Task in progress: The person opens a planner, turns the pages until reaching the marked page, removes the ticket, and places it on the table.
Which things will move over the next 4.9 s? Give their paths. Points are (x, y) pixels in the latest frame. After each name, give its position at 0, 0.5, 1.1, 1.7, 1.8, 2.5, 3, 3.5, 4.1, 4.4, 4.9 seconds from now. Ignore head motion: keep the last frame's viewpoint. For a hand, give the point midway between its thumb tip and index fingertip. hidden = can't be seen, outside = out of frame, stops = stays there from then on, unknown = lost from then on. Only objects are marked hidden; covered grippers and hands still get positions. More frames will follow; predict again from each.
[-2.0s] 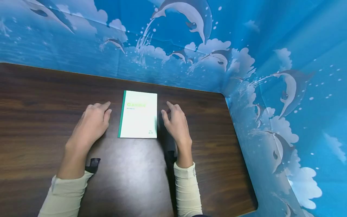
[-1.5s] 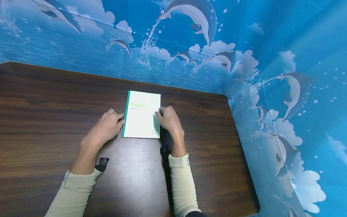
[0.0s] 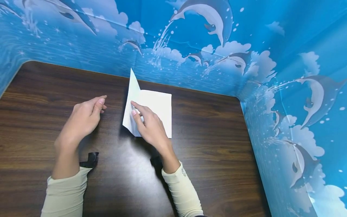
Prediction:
green-covered lined notebook: (147, 108) (136, 110) (137, 111) (137, 113) (137, 113) (136, 112) (136, 112) (136, 112) (136, 113) stops
left hand: (99, 97) (98, 104) (101, 120) (99, 119) (99, 119) (98, 119) (99, 119) (99, 119) (99, 118) (97, 116) (94, 111)
right hand: (128, 106) (121, 124) (124, 125) (160, 98) (162, 98) (157, 103) (158, 103) (162, 97) (150, 87) (134, 83) (113, 88)

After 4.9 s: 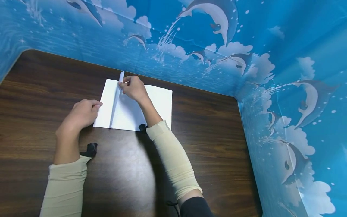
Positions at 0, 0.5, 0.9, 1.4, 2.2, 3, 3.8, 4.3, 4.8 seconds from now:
right hand: (116, 82) (110, 99) (122, 98) (155, 93) (161, 97) (164, 95) (160, 86) (143, 78) (115, 78)

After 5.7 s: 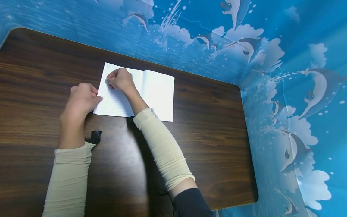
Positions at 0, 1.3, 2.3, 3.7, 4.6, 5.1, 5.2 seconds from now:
right hand: (103, 80) (162, 83) (167, 79) (121, 61) (104, 77) (103, 81) (104, 82)

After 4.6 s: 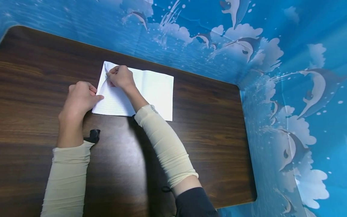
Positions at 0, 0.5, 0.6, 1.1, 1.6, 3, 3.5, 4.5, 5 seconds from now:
right hand: (103, 75) (103, 79) (104, 80) (129, 73) (161, 78) (167, 84) (168, 79) (152, 61) (130, 55)

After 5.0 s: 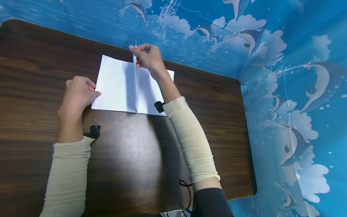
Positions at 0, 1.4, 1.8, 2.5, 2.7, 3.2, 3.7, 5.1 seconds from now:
right hand: (128, 49) (98, 74) (115, 69) (159, 70) (162, 76) (161, 76) (166, 76) (147, 56)

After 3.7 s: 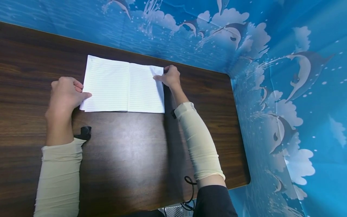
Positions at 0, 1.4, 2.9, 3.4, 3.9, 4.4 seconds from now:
green-covered lined notebook: (128, 87) (127, 86) (121, 85) (122, 85) stops
left hand: (82, 93) (81, 91) (77, 83) (82, 89) stops
right hand: (155, 74) (133, 53) (88, 65) (84, 70) (98, 71) (135, 65)

